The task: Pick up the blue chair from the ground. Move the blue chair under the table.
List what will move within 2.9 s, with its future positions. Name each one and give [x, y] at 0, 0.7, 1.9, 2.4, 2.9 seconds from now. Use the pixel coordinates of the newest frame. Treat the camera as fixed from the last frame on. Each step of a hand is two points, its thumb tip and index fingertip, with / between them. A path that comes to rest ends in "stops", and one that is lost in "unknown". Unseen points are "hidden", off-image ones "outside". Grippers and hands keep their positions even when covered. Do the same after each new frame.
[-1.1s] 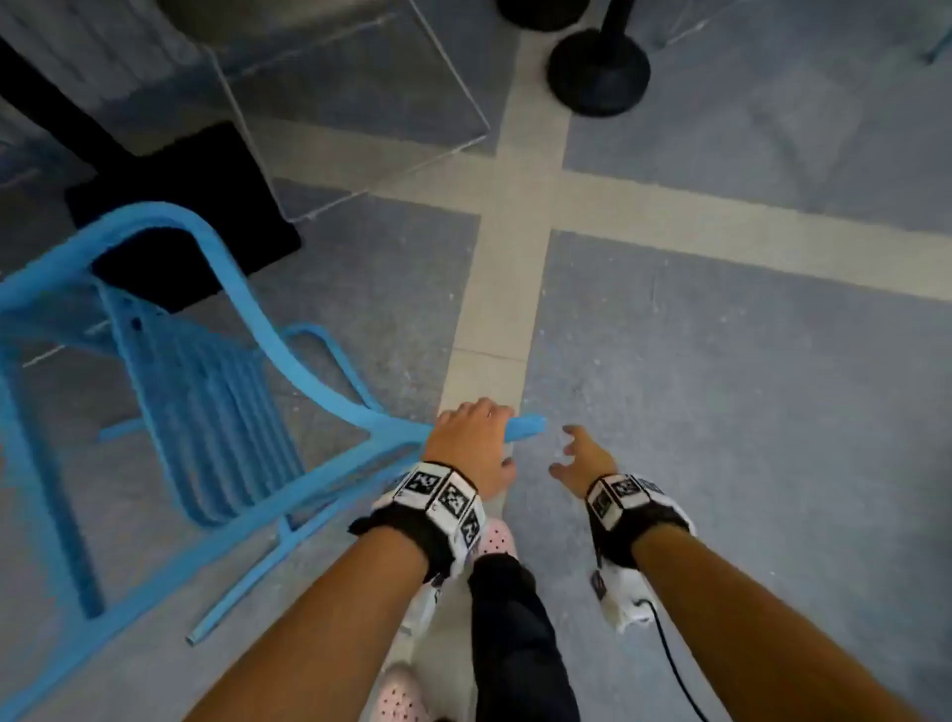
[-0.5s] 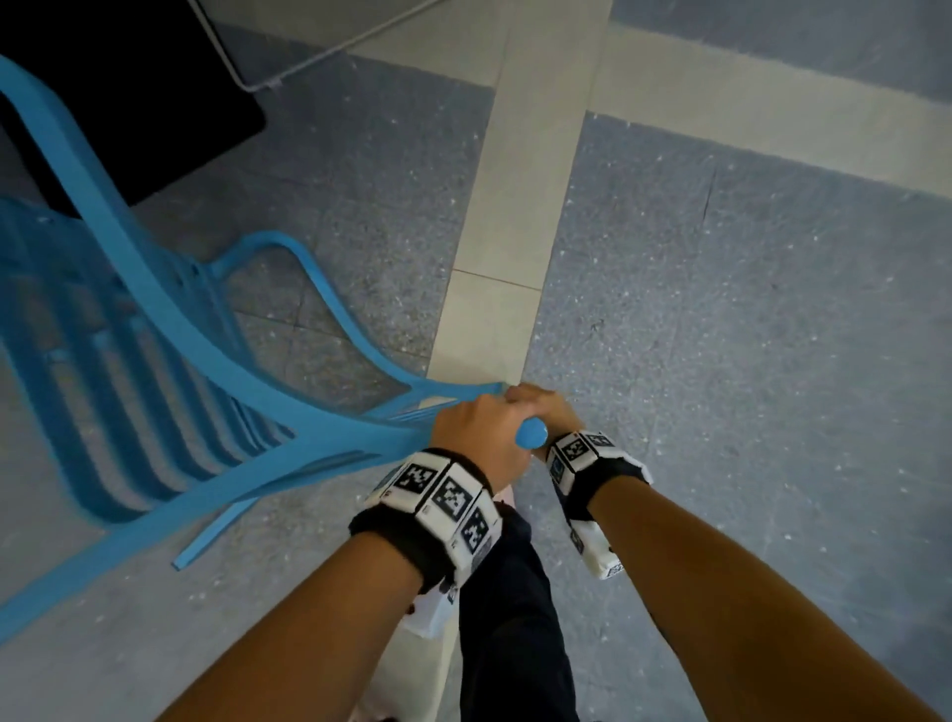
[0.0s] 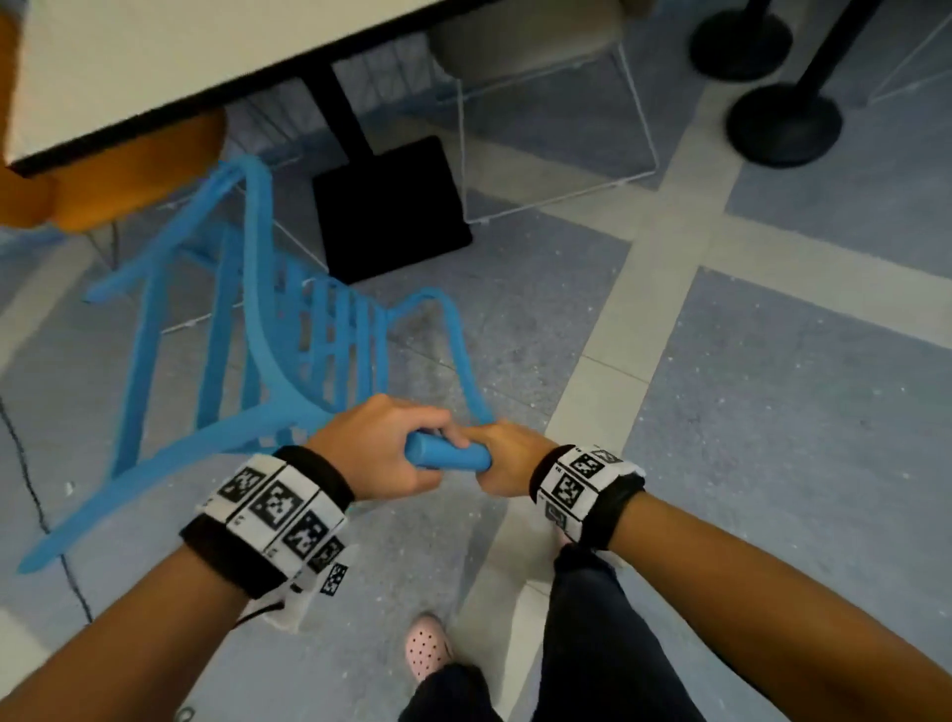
blue slatted armchair: [290, 350] outside outside outside [157, 604]
left hand: [452, 479]/[474, 449] outside outside outside outside
right hand: [481, 469]/[449, 456] [216, 634]/[223, 609] [97, 656]/[127, 594] [214, 690]/[236, 661] [347, 665]/[346, 641]

